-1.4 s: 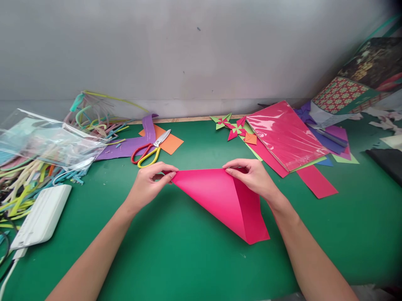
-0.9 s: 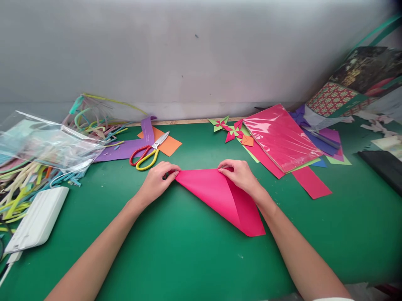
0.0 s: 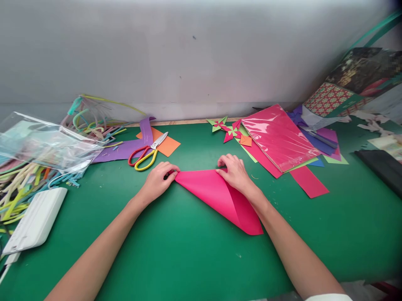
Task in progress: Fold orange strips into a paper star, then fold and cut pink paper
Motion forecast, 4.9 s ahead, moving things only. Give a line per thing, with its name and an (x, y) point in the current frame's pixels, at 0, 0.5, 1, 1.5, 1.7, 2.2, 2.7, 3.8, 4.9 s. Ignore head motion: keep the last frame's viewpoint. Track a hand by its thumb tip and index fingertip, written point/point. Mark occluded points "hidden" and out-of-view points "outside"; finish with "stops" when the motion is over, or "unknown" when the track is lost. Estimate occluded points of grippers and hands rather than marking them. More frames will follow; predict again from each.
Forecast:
left hand: (177, 172)/(180, 173) (191, 188)/(199, 175) (184, 210)/(195, 188) (186, 195)/(197, 177) (210, 203)/(217, 178) (200, 226)/(213, 198) (189, 188)/(196, 182) (233, 242)/(243, 208) (206, 235)/(216, 202)

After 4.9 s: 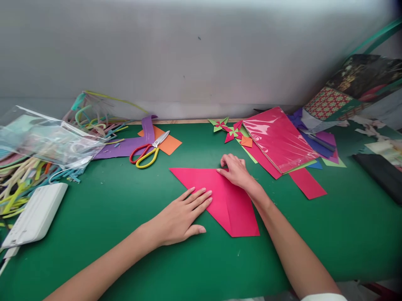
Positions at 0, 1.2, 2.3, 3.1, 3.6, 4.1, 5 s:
left hand: (207, 233)/(217, 200) (176, 181)/(179, 165) (216, 204)/(229, 191) (226, 234)/(234, 198) (198, 214)/(202, 187) (191, 190)/(194, 172) (183, 170)/(183, 157)

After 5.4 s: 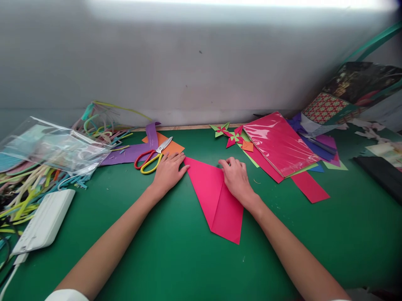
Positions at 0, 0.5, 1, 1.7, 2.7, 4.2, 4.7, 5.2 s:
pink paper sheet: (217, 196) (218, 198) (218, 196) (218, 193) (223, 176) stops
left hand: (189, 164)/(187, 156) (187, 165)/(187, 156) (188, 165)/(187, 156) (188, 165)/(187, 156) (182, 180)/(187, 164) (195, 187)/(203, 175) (195, 187)/(204, 176) unknown
right hand: (227, 168)/(219, 164) (194, 181)/(187, 173) (205, 206)/(196, 198) (224, 232)/(211, 224) (211, 184)/(206, 169) (210, 189)/(203, 186) (207, 191)/(200, 184) (211, 189)/(205, 190)

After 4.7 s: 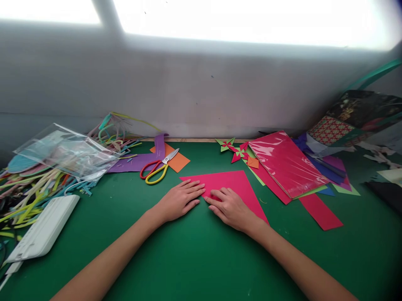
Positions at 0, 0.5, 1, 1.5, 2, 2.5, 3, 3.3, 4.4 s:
right hand: (211, 207)/(204, 199) (215, 206)/(209, 206) (223, 210)/(215, 211) (218, 212)/(211, 204) (234, 221)/(223, 217) (246, 230)/(235, 227) (256, 236)/(244, 234) (262, 237)/(251, 239) (211, 196)/(209, 180)

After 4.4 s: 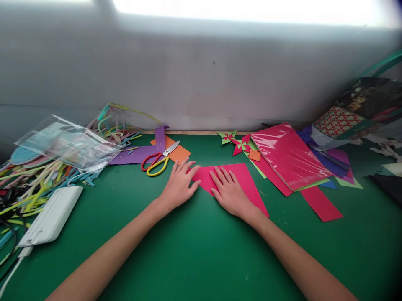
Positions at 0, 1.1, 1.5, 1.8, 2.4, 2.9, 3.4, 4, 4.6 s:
scissors with red and yellow handles: (162, 157) (162, 157) (162, 157) (162, 157) (162, 157) (162, 157) (162, 157) (163, 159) (198, 175)
left hand: (200, 181)/(202, 170) (192, 178)/(191, 159) (184, 172)/(181, 154) (181, 169)/(179, 153) (178, 165)/(178, 151) (181, 167)/(177, 152) (172, 163)/(174, 152) (164, 165)/(155, 168) (198, 172)/(192, 181)

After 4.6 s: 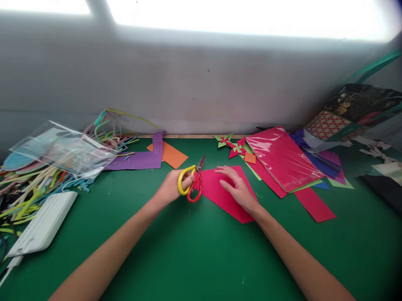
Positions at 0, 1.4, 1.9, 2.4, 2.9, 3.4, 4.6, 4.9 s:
pink paper sheet: (227, 189) (224, 189) (211, 198) (212, 197) (201, 167) (204, 172) (180, 120) (174, 120)
scissors with red and yellow handles: (193, 178) (233, 173) (240, 170) (233, 173) (239, 169) (239, 171) (219, 200) (218, 200)
left hand: (195, 176)/(189, 185) (198, 174)/(196, 188) (194, 178)/(194, 182) (207, 200)/(204, 200) (198, 176)/(195, 182) (211, 190)/(207, 181) (202, 142)/(200, 136) (201, 142)/(198, 138)
right hand: (222, 179)/(217, 173) (229, 175)/(228, 179) (232, 172)/(232, 174) (230, 173)/(227, 178) (231, 172)/(234, 176) (227, 176)/(234, 176) (216, 201)/(211, 208) (214, 203)/(210, 209)

